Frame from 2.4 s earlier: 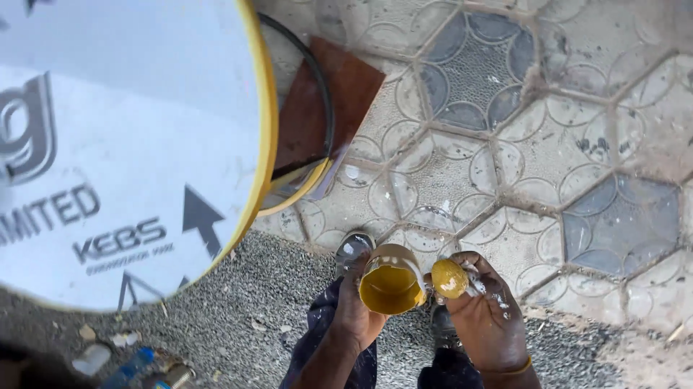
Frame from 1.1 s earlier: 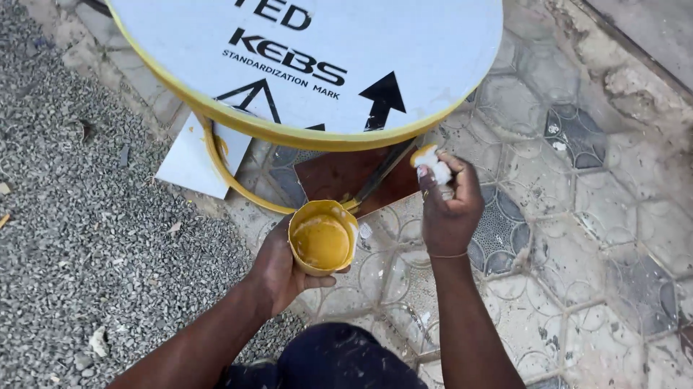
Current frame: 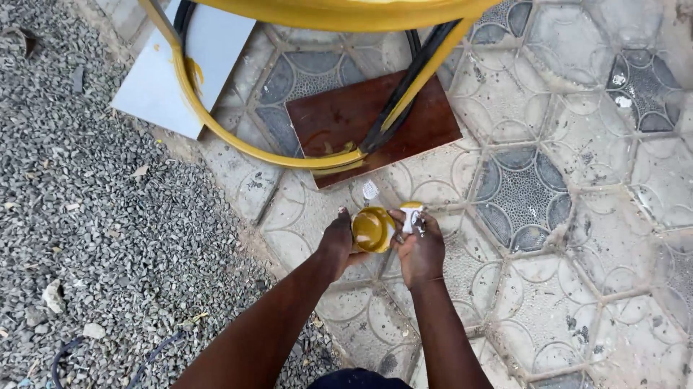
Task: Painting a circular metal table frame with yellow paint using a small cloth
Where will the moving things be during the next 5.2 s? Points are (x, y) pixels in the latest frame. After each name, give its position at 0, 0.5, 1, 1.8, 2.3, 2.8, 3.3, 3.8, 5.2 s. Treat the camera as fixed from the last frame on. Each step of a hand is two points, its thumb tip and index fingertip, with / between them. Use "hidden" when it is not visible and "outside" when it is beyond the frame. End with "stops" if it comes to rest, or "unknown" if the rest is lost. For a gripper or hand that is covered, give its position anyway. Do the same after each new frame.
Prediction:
small paint-soaked white cloth: (412, 216) (386, 176) (397, 136) (405, 136) (390, 141) (412, 120) (414, 130) (400, 140) (368, 228)
left hand: (347, 213)/(355, 224) (330, 244)/(333, 253) (332, 271)/(332, 270) (339, 265)/(343, 278) (332, 265)/(330, 285) (316, 261)/(320, 278) (315, 266)/(318, 276) (317, 264)/(323, 272) (293, 246)/(297, 249)
right hand: (424, 214)/(414, 217) (392, 178)/(392, 171) (401, 135)/(403, 132) (406, 139)/(411, 131) (393, 143)/(389, 132) (408, 124)/(414, 113) (418, 138)/(415, 130) (401, 148)/(397, 145) (370, 230)/(370, 211)

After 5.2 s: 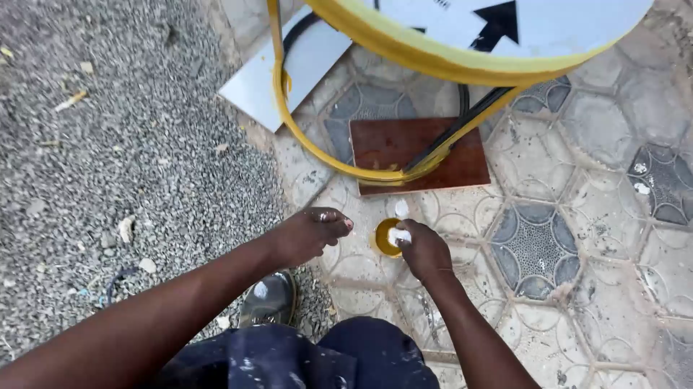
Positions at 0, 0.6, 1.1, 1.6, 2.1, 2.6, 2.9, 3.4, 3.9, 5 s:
small paint-soaked white cloth: (397, 236) (391, 239) (405, 240) (401, 238) (407, 244) (399, 243) (417, 225) (406, 216) (389, 202) (402, 170)
left hand: (349, 224)/(349, 227) (361, 244)/(368, 249) (363, 251)/(368, 256) (375, 268)/(375, 270) (371, 269)/(379, 260) (370, 261)/(375, 250) (372, 239)/(379, 238) (398, 221)/(404, 202) (388, 203)/(387, 196) (397, 174)/(396, 173)
right hand: (399, 237)/(401, 222) (396, 240)/(393, 232) (413, 241)/(410, 234) (402, 240)/(404, 237) (414, 238)/(411, 241) (409, 233)/(403, 241) (420, 217)/(413, 218) (410, 212)/(400, 217) (428, 236)/(427, 232) (476, 272)/(469, 264)

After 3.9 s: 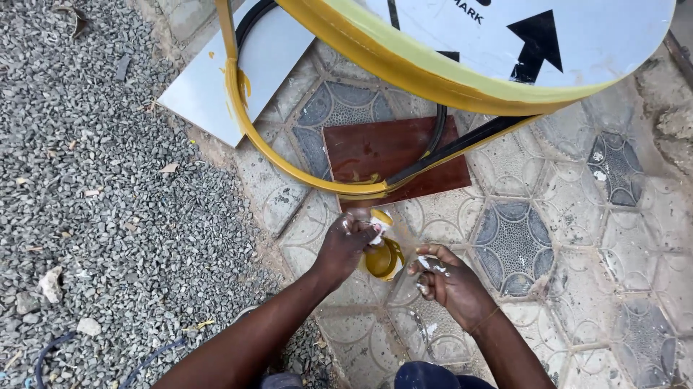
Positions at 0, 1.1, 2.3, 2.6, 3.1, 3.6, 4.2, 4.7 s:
small paint-soaked white cloth: (378, 225) (384, 182) (391, 185) (452, 156) (424, 154) (472, 127) (428, 168) (425, 225)
left hand: (377, 227)/(375, 218) (379, 187)/(377, 185) (392, 188)/(390, 181) (458, 162)/(454, 147) (430, 160)/(430, 145) (492, 135)/(479, 121) (439, 176)/(426, 170) (422, 236)/(419, 237)
right hand: (423, 258)/(419, 252) (470, 287)/(461, 277) (443, 289)/(432, 279) (438, 284)/(427, 274) (432, 285)/(422, 275) (427, 280)/(415, 269) (438, 280)/(421, 271) (428, 244)/(411, 231)

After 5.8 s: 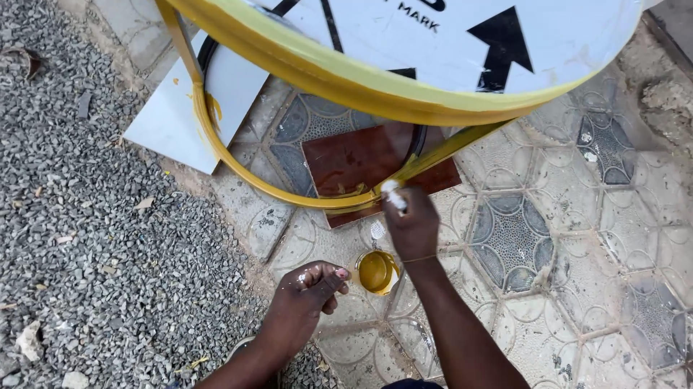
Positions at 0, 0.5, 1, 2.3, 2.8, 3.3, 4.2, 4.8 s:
small paint-soaked white cloth: (392, 193) (385, 204) (384, 261) (388, 266) (386, 270) (386, 264) (410, 254) (371, 202)
left hand: (346, 274)/(348, 283) (320, 281)/(325, 292) (322, 307)/(325, 278) (322, 322)/(327, 295) (322, 322)/(327, 297) (325, 323)/(331, 300) (332, 321)/(336, 299) (306, 303)/(310, 279)
right hand: (389, 198)/(399, 197) (390, 205)/(392, 202) (385, 266)/(382, 256) (396, 259)/(393, 252) (388, 264)/(387, 263) (396, 263)/(391, 262) (419, 260)/(413, 259) (371, 204)/(375, 203)

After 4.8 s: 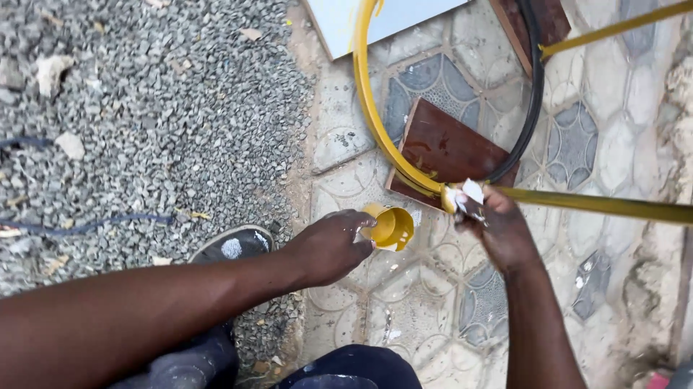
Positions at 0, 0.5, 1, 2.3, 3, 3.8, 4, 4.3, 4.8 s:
small paint-soaked white cloth: (459, 198) (435, 181) (445, 167) hidden (567, 200) (593, 205) (665, 215) (473, 205) (444, 204)
left hand: (371, 241)/(372, 222) (360, 233)/(367, 216) (364, 232)/(371, 213) (395, 241)/(397, 223) (409, 252)/(411, 231) (407, 268)/(407, 250) (410, 269)/(409, 253) (404, 270)/(400, 256) (392, 264)/(388, 244)
right hand: (460, 200)/(461, 200) (445, 190)/(447, 188) (458, 173)/(458, 172) (569, 192)/(567, 196) (580, 216)/(587, 210) (587, 214)/(599, 198) (660, 217)/(676, 209) (461, 212)/(469, 213) (447, 204)/(442, 200)

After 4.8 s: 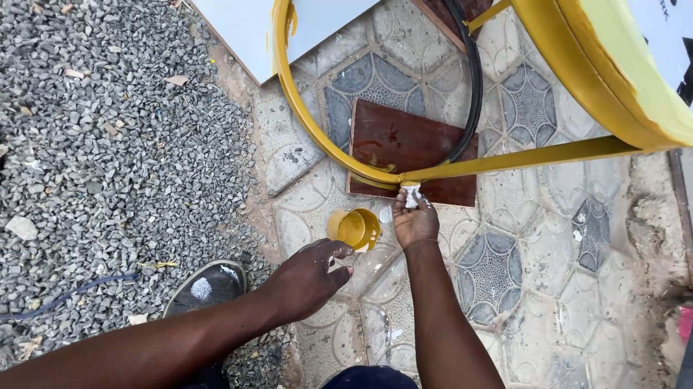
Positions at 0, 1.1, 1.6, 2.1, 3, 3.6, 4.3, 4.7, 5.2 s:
small paint-soaked white cloth: (410, 193) (538, 186) (597, 175) (586, 181) (349, 227) (359, 235) (351, 233) (359, 234) (354, 239)
left hand: (351, 267)/(349, 248) (370, 286)/(368, 268) (367, 285)/(367, 267) (364, 283)/(362, 264) (337, 269)/(329, 255) (333, 273)/(326, 259) (331, 273)/(326, 261) stops
right hand: (412, 193)/(407, 190) (528, 179)/(537, 185) (577, 168)/(601, 177) (593, 185)/(592, 185) (356, 230)/(348, 224) (372, 230)/(361, 228) (358, 232)/(353, 231) (367, 235)/(363, 230) (363, 237)/(357, 232)

